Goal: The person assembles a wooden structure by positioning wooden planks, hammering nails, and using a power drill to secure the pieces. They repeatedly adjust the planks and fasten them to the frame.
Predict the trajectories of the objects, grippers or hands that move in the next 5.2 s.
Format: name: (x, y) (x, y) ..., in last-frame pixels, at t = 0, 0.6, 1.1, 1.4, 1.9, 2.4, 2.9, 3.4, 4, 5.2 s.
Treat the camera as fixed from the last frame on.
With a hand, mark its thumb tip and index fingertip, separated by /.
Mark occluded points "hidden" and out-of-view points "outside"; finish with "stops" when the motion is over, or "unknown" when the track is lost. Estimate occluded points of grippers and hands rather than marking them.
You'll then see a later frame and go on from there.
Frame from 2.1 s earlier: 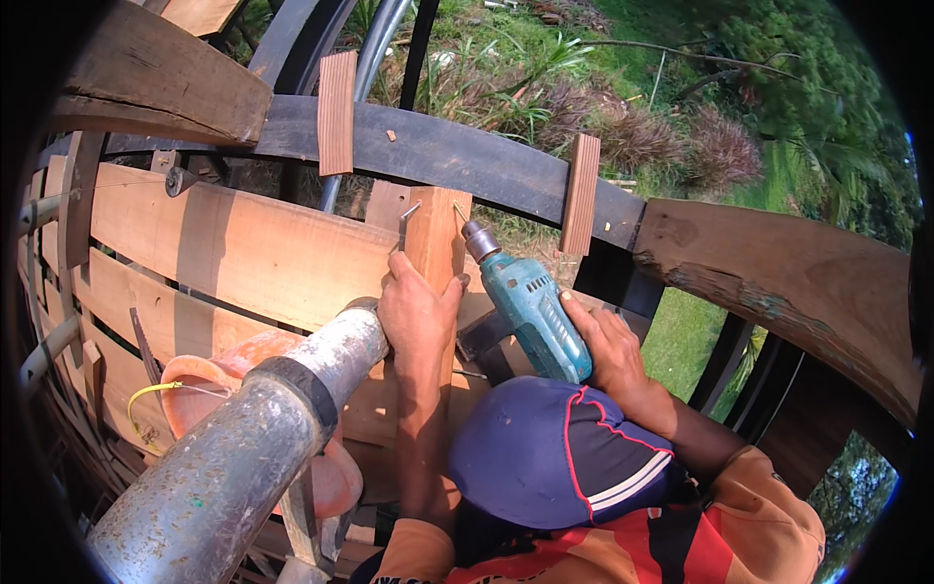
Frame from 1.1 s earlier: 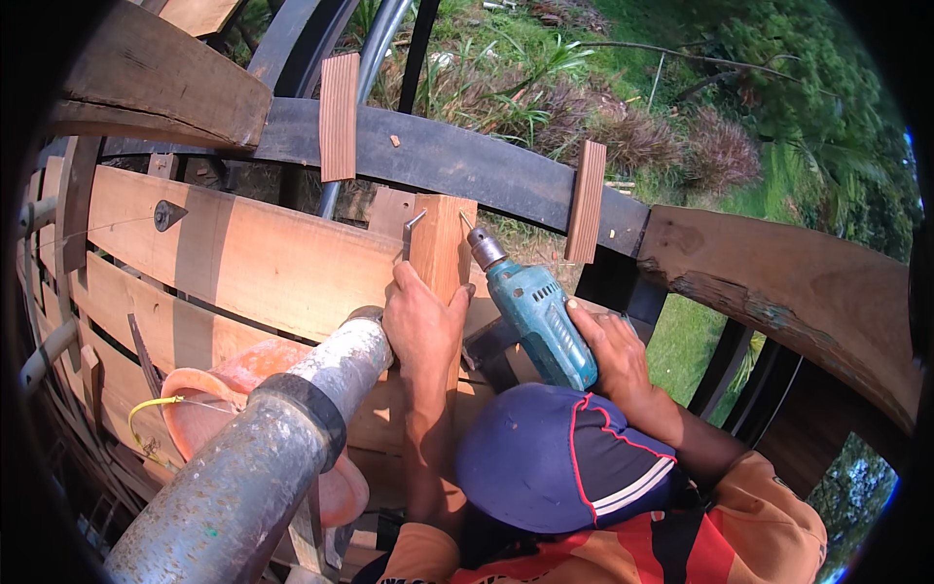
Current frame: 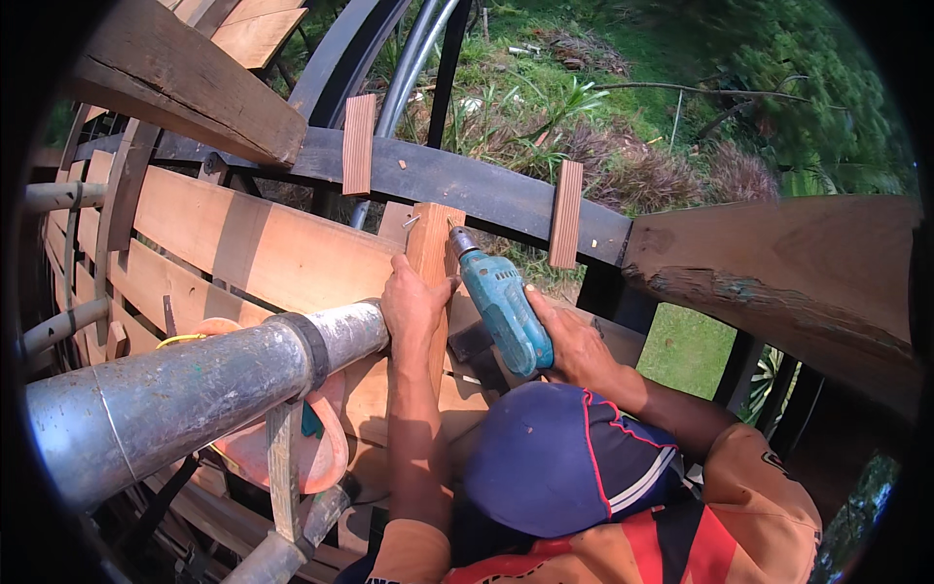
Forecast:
teal power drill: (501, 307) (499, 307) (528, 319) (560, 299) (585, 269) (638, 264) (633, 285) (613, 288) (617, 295) (644, 233)
grooved wooden plank: (430, 314) (426, 317) (422, 307) (421, 313) (411, 339) (373, 327) (135, 485) (395, 574) (331, 451) (465, 367)
left hand: (453, 282)/(406, 269) (448, 277)/(403, 264) (448, 266)/(400, 249) (439, 293)/(389, 261) (430, 381)/(381, 360) (417, 415)/(359, 395) outside/(251, 501) outside (429, 510)/(450, 472) (481, 419)/(493, 417)
right hand: (543, 361)/(533, 285) (537, 364)/(531, 290) (556, 372)/(563, 304) (580, 352)/(589, 277) (603, 316)/(592, 277) (655, 319)/(627, 280) (646, 345)/(628, 298) (631, 342)/(613, 298) (628, 347)/(612, 312) (686, 305)/(628, 248)

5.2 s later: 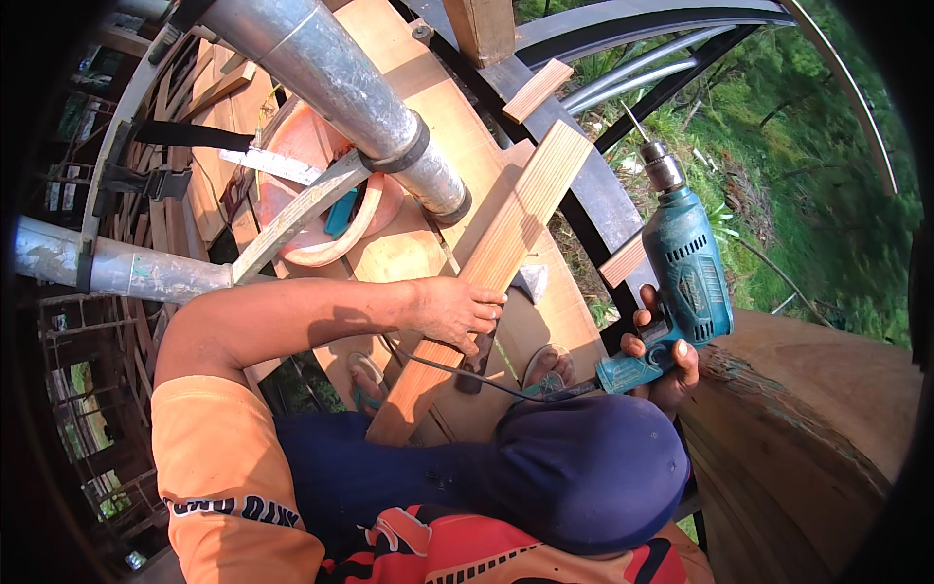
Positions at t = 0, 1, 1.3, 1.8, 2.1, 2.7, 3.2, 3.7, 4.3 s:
teal power drill: (686, 270) (624, 304) (650, 332) (632, 317) (629, 317) (626, 310) (619, 304) (588, 316) (585, 315)
grooved wooden plank: (482, 285) (516, 307) (528, 321) (528, 326) stops
left hand: (457, 332)/(465, 342) (509, 328)/(530, 298) (581, 290)/(538, 252) (581, 281)/(539, 247) (579, 283)/(540, 248) (577, 288)/(535, 252) (578, 286)/(538, 252) stops
right hand: (682, 345)/(667, 280) (610, 357)/(618, 326) (626, 390)/(657, 341) (619, 376)/(666, 318) (618, 376)/(663, 319) (615, 374)/(659, 305) (609, 366)/(651, 294) (571, 373)/(624, 313) (567, 367)/(619, 313)

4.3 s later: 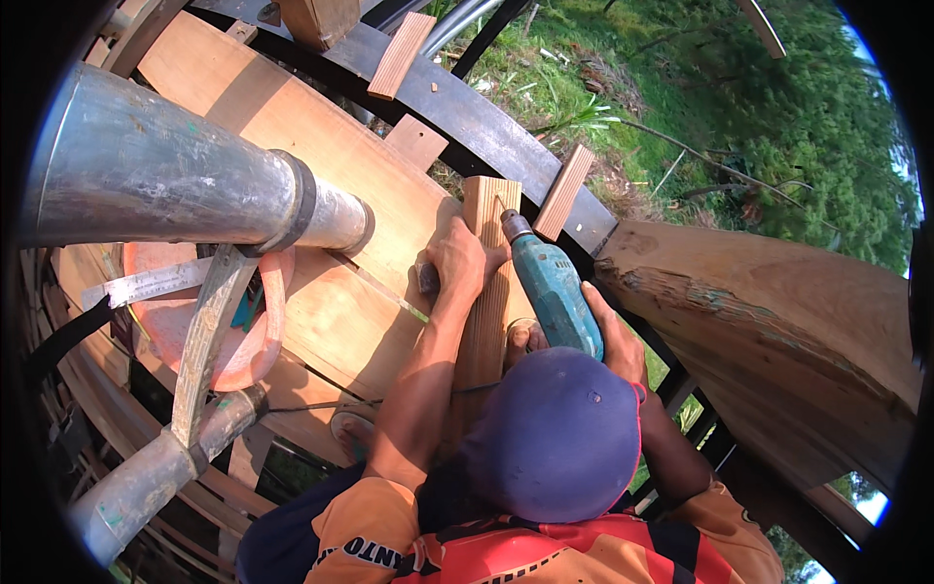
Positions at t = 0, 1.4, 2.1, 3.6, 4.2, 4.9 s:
left hand: (508, 250)/(462, 229) (521, 264)/(462, 234) (517, 267)/(462, 240) stops
right hand: (558, 351)/(590, 281) (569, 341)/(600, 270) (568, 342)/(595, 264) (563, 338)/(593, 263) stops

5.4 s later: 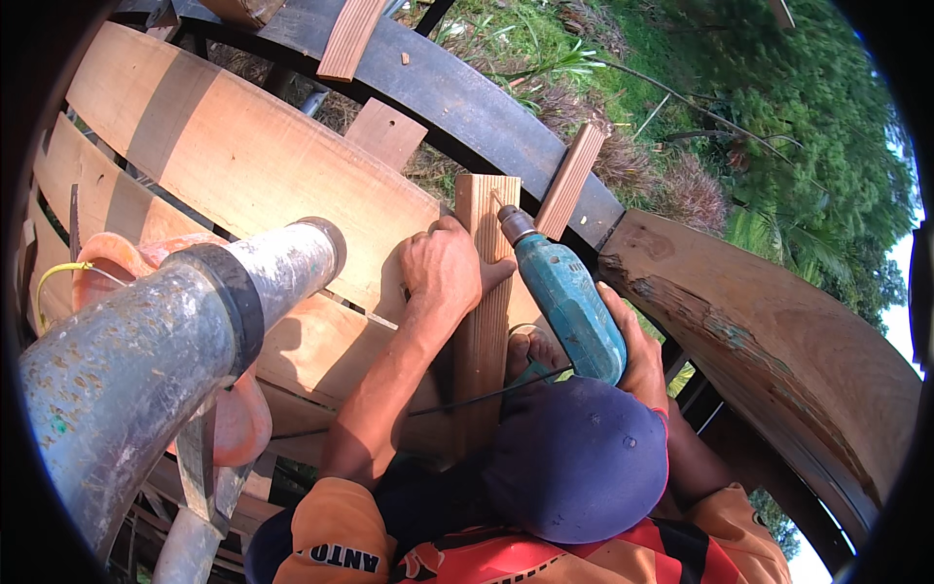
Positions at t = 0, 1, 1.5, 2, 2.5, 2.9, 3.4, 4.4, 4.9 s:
teal power drill: (568, 305) (565, 305) (565, 303) (563, 299) (561, 293) (554, 291) (569, 302) (643, 261) (584, 283)
grooved wooden plank: (483, 314) (482, 314) (483, 314) (483, 314) (486, 312) (478, 310) (477, 301) (490, 300) (505, 503)
left hand: (507, 265)/(448, 239) (506, 266)/(449, 240) (505, 266)/(449, 239) (511, 266)/(449, 240) (513, 261)/(449, 236) (489, 245)/(444, 233) (512, 250)/(453, 227) (514, 236)/(453, 212) (627, 473)/(575, 299)
right hand: (570, 361)/(604, 285) (570, 363)/(601, 282) (571, 363)/(601, 284) (563, 363)/(601, 282) (562, 360)/(594, 276) (559, 364)/(592, 271) (567, 364)/(604, 283) (599, 314)/(634, 250) (580, 287)/(594, 217)

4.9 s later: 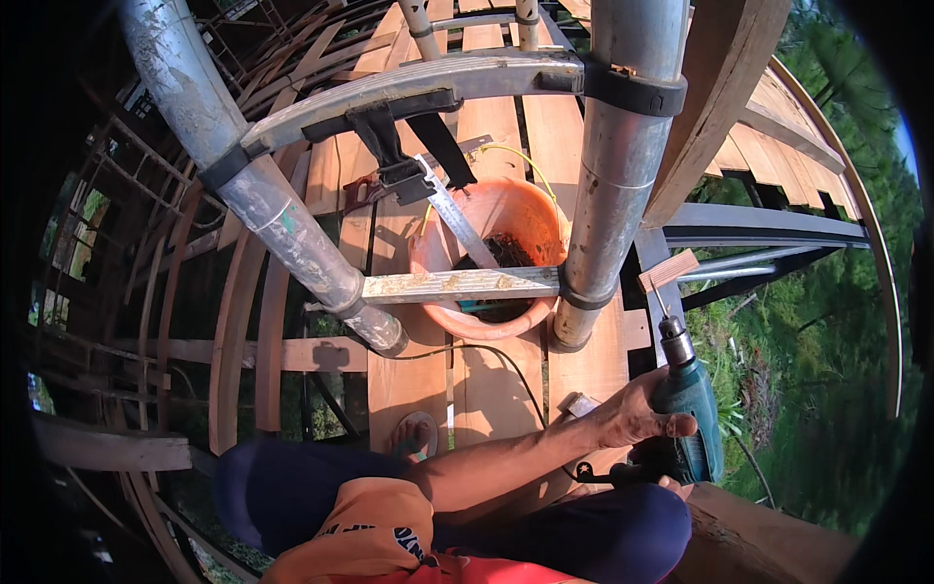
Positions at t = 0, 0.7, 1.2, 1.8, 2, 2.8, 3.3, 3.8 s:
teal power drill: (686, 420) (428, 430) (287, 402) (330, 214) (377, 225) (402, 242) (398, 249) hidden
grooved wooden plank: (562, 493) (558, 476) (549, 481) (546, 458) (559, 454) (588, 464) (560, 478) (592, 462)
left hand: (695, 434)/(697, 388) (431, 453)/(441, 417) (305, 403)/(308, 386) (334, 213)/(342, 208) (389, 216)/(394, 220) (411, 231)/(403, 231) (306, 361)/(283, 361) (537, 498)/(524, 466)
right hand: (653, 472)/(684, 448) (577, 460)/(595, 410) (581, 440)/(585, 410) (568, 448)/(581, 416) (579, 458)/(595, 428) (610, 453)/(638, 441) (600, 467)/(625, 456) (590, 465)/(616, 455)

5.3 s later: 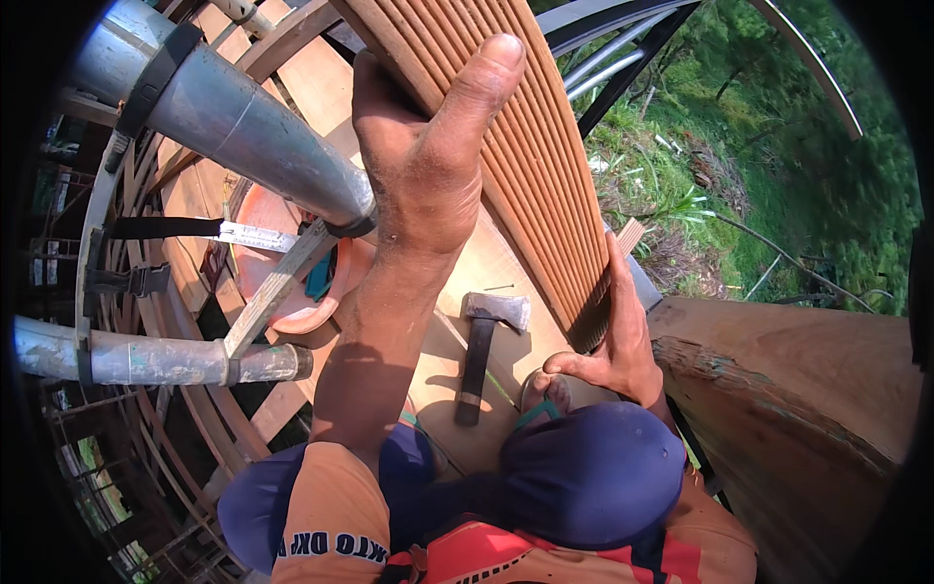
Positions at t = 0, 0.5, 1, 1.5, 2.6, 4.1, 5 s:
grooved wooden plank: (511, 146) (527, 138) (549, 162) (557, 173) (572, 127) (552, 189) (569, 218)
left hand: (515, 63)/(464, 26) (528, 127)/(516, 115) (546, 139)/(540, 146) (540, 145)/(535, 161) (588, 173)/(523, 99) (472, 101)/(481, 106) (490, 113)/(496, 113)
right hand: (542, 360)/(608, 235) (610, 280)/(644, 223) (614, 280)/(644, 228) (614, 283)/(639, 228) (644, 270)/(683, 239) (603, 283)/(628, 225) (600, 282)/(621, 229)

